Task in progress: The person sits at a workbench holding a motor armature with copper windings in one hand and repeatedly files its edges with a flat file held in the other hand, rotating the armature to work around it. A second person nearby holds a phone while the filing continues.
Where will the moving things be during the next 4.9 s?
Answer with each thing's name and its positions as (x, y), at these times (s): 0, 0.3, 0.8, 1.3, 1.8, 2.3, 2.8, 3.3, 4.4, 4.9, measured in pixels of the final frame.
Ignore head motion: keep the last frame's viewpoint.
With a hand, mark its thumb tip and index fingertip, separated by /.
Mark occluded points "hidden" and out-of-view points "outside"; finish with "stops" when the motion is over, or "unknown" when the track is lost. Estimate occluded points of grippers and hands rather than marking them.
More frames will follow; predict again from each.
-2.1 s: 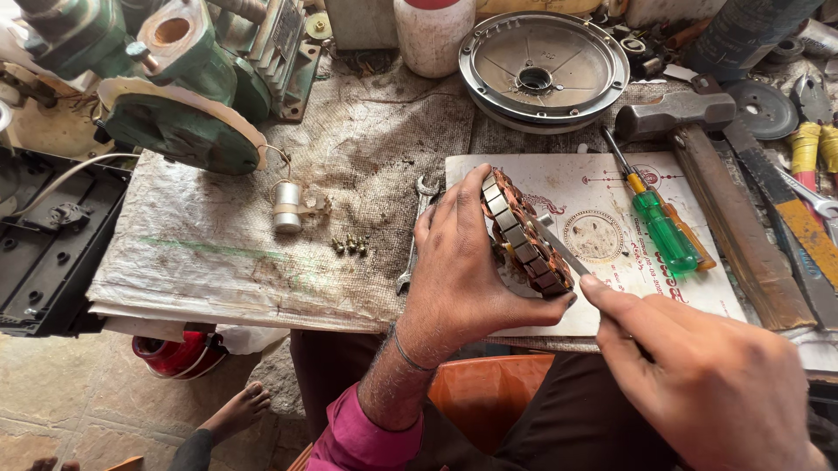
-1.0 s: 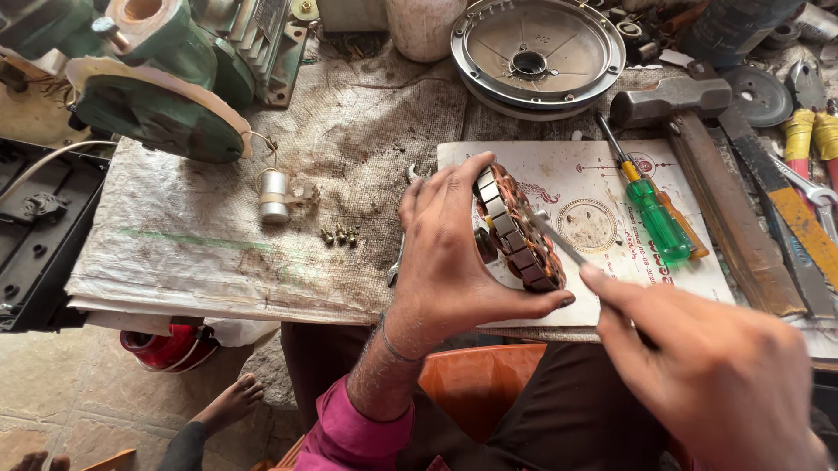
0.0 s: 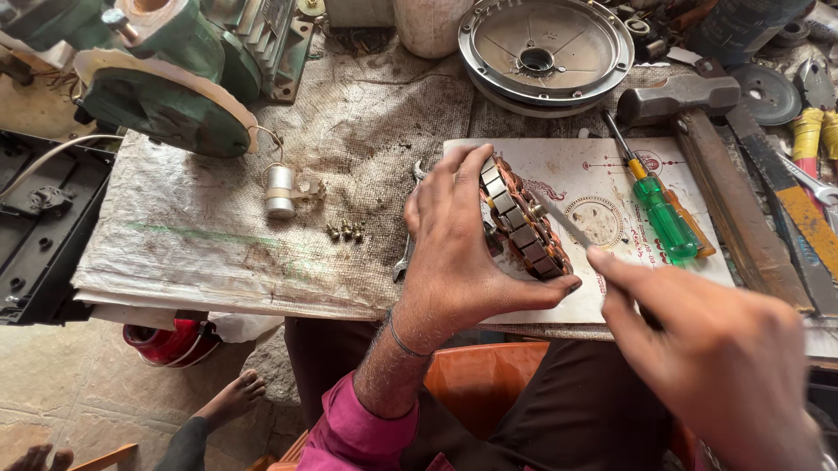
motor armature with copper windings: (524, 220) (521, 217) (517, 215) (517, 213) (520, 217) (527, 228) (522, 223) (519, 219) (512, 217) (507, 217)
flat file with black and yellow handle: (581, 239) (573, 230) (596, 246) (579, 256) (564, 240) (577, 253) (578, 259) (568, 240) (561, 246) (558, 245)
left hand: (572, 291)/(483, 147) (577, 286)/(489, 147) (563, 277)/(485, 144) (555, 276)/(480, 143) (567, 294)/(481, 150) (570, 297)/(488, 159) (566, 291)/(485, 155) (561, 289)/(478, 153) (542, 275)/(474, 154) (539, 295)/(471, 143)
right hand: (608, 301)/(600, 264) (600, 298)/(591, 258) (622, 311)/(613, 273) (594, 304)/(582, 257) (588, 302)/(581, 262) (599, 316)/(590, 275) (596, 312)/(582, 267) (595, 305)/(584, 261) (584, 305)/(575, 254) (575, 299)/(569, 253)

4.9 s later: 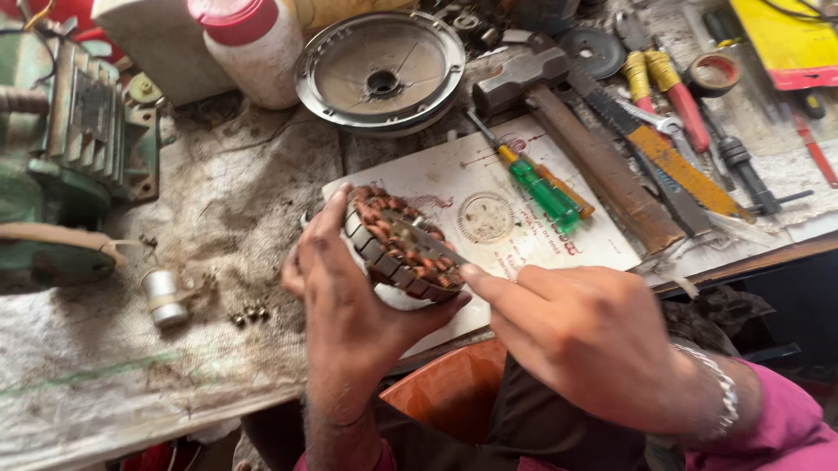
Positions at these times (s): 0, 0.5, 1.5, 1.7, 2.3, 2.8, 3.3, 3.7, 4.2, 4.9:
flat file with black and yellow handle: (453, 258) (447, 251) (461, 251) (452, 238) (448, 237) (463, 253) (452, 231) (461, 232) (466, 250) (474, 195)
left hand: (462, 304)/(338, 191) (460, 301)/(336, 194) (465, 293)/(336, 194) (465, 291)/(337, 190) (463, 290)/(339, 189) (465, 290)/(337, 189) (467, 283)/(339, 186) (467, 287)/(317, 186) (467, 282)/(339, 187) (467, 280)/(335, 185)
right hand: (486, 302)/(464, 263) (490, 309)/(466, 266) (496, 301)/(473, 261) (493, 296)/(470, 256) (481, 290)/(456, 249) (494, 296)/(470, 255) (494, 285)/(475, 251) (502, 287)/(481, 252) (495, 290)/(471, 256) (497, 238)/(487, 205)

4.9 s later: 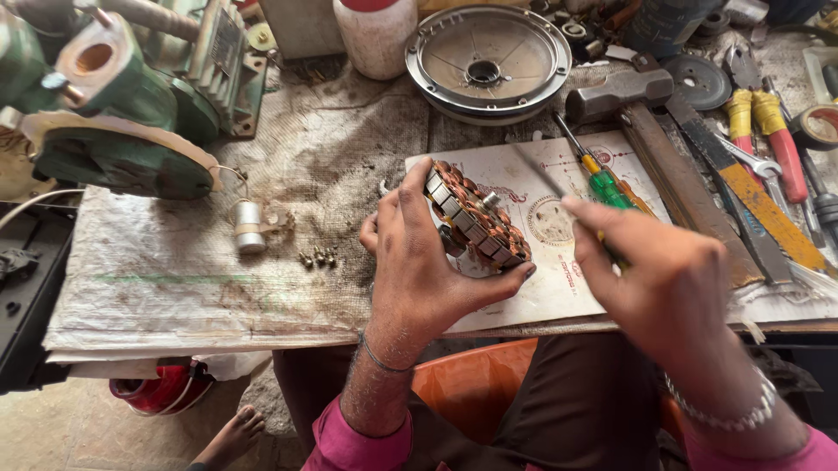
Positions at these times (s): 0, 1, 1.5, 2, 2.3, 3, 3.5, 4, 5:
flat file with black and yellow handle: (558, 192) (551, 234) (539, 244) (540, 249) (539, 242) (535, 244) (539, 243) (533, 237) (539, 235)
left hand: (528, 274)/(425, 157) (525, 291)/(442, 161) (526, 291)/(438, 160) (527, 290)/(437, 161) (520, 272)/(442, 161) (530, 271)/(442, 153) stops
right hand: (570, 238)/(569, 205) (572, 251)/(567, 232) (554, 269)/(555, 250) (553, 276)/(554, 252) (556, 270)/(553, 246) (559, 278)/(551, 256) (557, 274)/(556, 249) (550, 273)/(546, 250) (561, 267)/(551, 233)

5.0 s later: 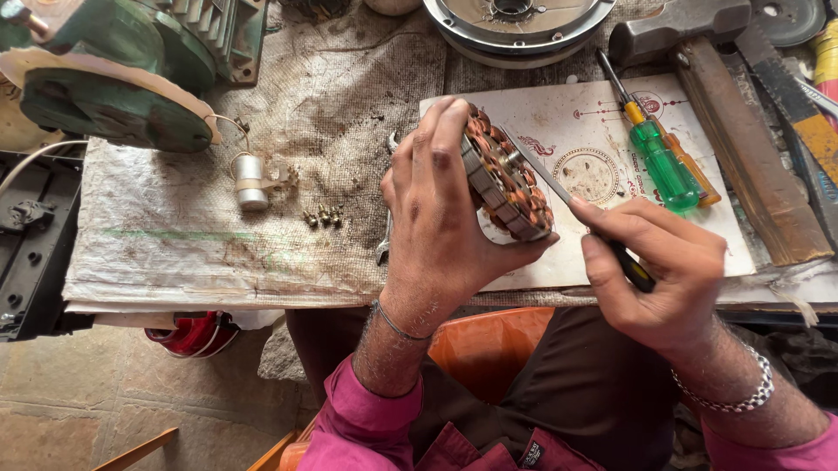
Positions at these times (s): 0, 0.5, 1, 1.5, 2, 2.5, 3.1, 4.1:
right hand: (587, 231)/(579, 194) (582, 231)/(578, 194) (581, 233)/(574, 197) (580, 233)/(575, 198) (583, 235)/(577, 203) (587, 233)/(576, 200) (596, 232)/(593, 204) (584, 237)/(580, 206)

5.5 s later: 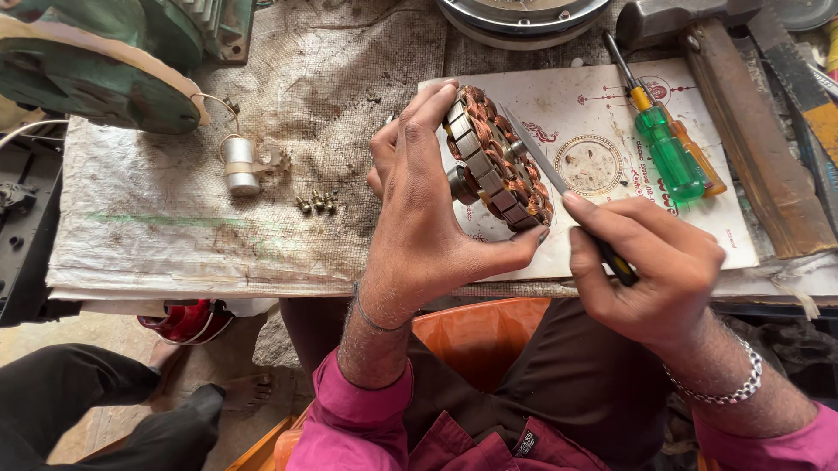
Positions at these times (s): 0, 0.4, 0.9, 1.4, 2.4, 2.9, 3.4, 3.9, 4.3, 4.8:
motor armature with copper windings: (498, 160) (497, 159) (500, 164) (499, 164) (500, 156) (501, 170) (506, 173) (498, 174) (496, 174) (487, 178)
flat file with black and yellow handle: (559, 186) (559, 189) (557, 185) (572, 198) (558, 183) (573, 202) (554, 179) (544, 188) (540, 194) (541, 209)
left hand: (537, 235)/(448, 87) (545, 238)/(448, 81) (545, 243)/(464, 90) (541, 241)/(449, 79) (544, 231)/(448, 79) (548, 245)/(455, 84) (553, 249)/(467, 89) (542, 245)/(456, 93) (540, 242)/(452, 96) (537, 248)/(434, 100)
right hand: (586, 231)/(581, 203) (585, 227)/(578, 196) (586, 230)/(579, 201) (588, 226)/(585, 198) (584, 229)/(581, 202) (590, 227)/(583, 200) (577, 220)/(571, 190) (561, 230)/(556, 196) (561, 235)/(557, 204) (559, 249)/(555, 219)

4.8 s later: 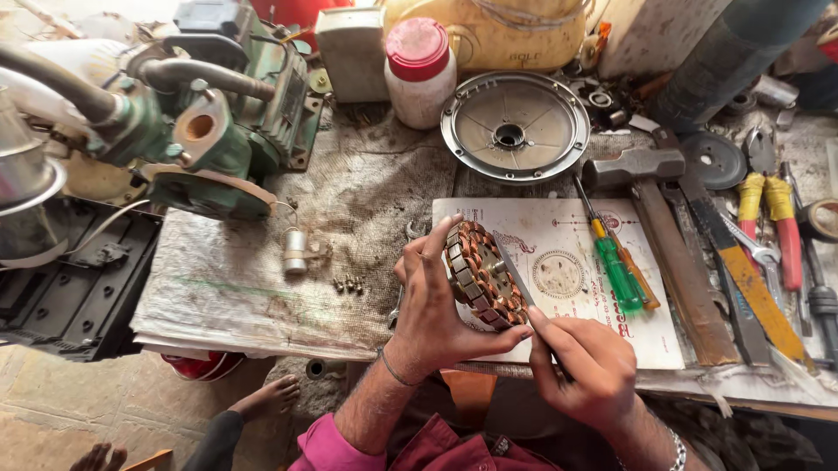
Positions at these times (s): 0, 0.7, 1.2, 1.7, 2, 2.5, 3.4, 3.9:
flat file with black and yellow handle: (528, 300) (544, 311) (529, 296) (535, 304) (540, 310) (531, 298) (533, 299) (538, 309)
left hand: (523, 332)/(448, 216) (532, 335)/(458, 224) (531, 339)/(453, 232) (528, 332)/(454, 236) (527, 330)/(452, 233) (517, 333)/(449, 229) stops

